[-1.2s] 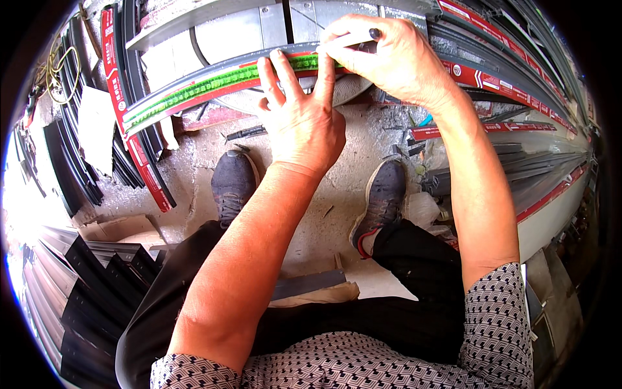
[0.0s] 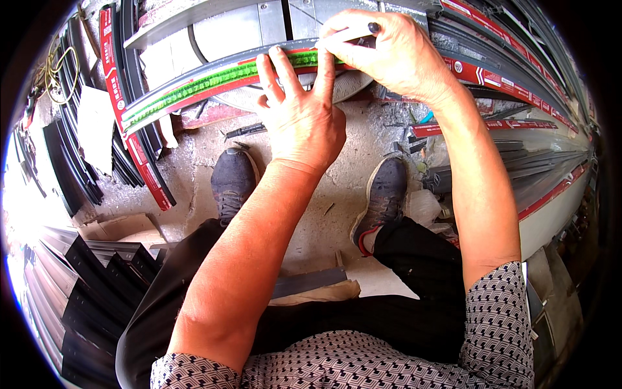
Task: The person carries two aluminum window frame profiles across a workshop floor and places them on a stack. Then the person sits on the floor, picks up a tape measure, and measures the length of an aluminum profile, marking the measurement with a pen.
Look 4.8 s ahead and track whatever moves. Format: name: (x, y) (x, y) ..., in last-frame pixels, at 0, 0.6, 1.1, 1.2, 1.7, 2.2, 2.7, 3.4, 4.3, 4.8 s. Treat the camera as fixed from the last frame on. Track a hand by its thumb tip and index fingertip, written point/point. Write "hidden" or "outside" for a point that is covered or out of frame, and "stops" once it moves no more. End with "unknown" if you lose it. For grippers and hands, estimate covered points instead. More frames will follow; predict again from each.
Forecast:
white marker pen: (348, 34) (384, 22) (412, 121) (397, 128) (374, 122) (366, 119) (357, 127) (349, 152) (342, 154) (342, 154)
black tape measure with green blade: (303, 60) (343, 53) (380, 46) (380, 46) (379, 47) (379, 47) (379, 47) (379, 47) (372, 60) (339, 158)
translucent pen cap: hidden hidden hidden hidden (334, 135) (334, 135) (322, 138) (324, 166) hidden hidden
left hand: (324, 108)/(325, 48) (325, 106)/(326, 50) (321, 101)/(323, 45) (317, 101)/(321, 46) (316, 126)/(317, 105) (326, 158)/(323, 148) (317, 147)/(311, 133) (320, 169)/(312, 163) (153, 123)/(145, 118) (168, 120)/(150, 80)
right hand: (333, 48)/(327, 39) (359, 28)/(355, 15) (404, 105)/(395, 106) (384, 116)/(379, 117) (361, 114)/(358, 121) (356, 111)/(352, 118) (343, 122)/(340, 130) (336, 145)/(335, 156) (368, 74)/(374, 42) (335, 172)/(337, 145)

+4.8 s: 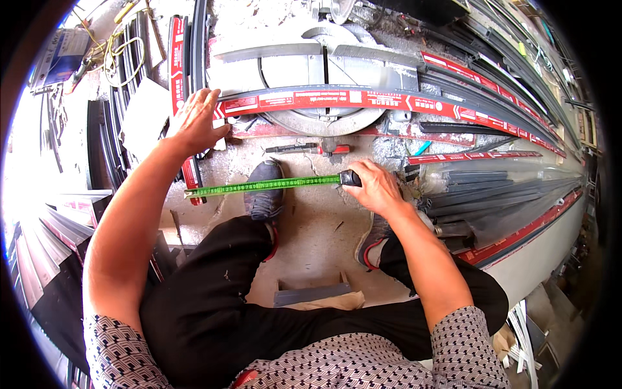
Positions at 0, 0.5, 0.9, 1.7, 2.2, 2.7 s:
black tape measure with green blade: (351, 178) (344, 167) (346, 161) stops
gray aluminum profile with red film: (356, 97) (356, 102) (357, 103) (358, 90) (355, 84) (353, 81)
left hand: (223, 125)/(215, 90) (216, 121)/(216, 101) (211, 118)/(214, 103) (203, 94)/(207, 85) (203, 89)/(206, 78) (204, 87)/(205, 75)
right hand: (348, 188)/(350, 166) (342, 173)/(347, 156) (411, 120)/(406, 129) (428, 93)/(425, 105) (426, 90)/(422, 100) (425, 86)/(421, 98)

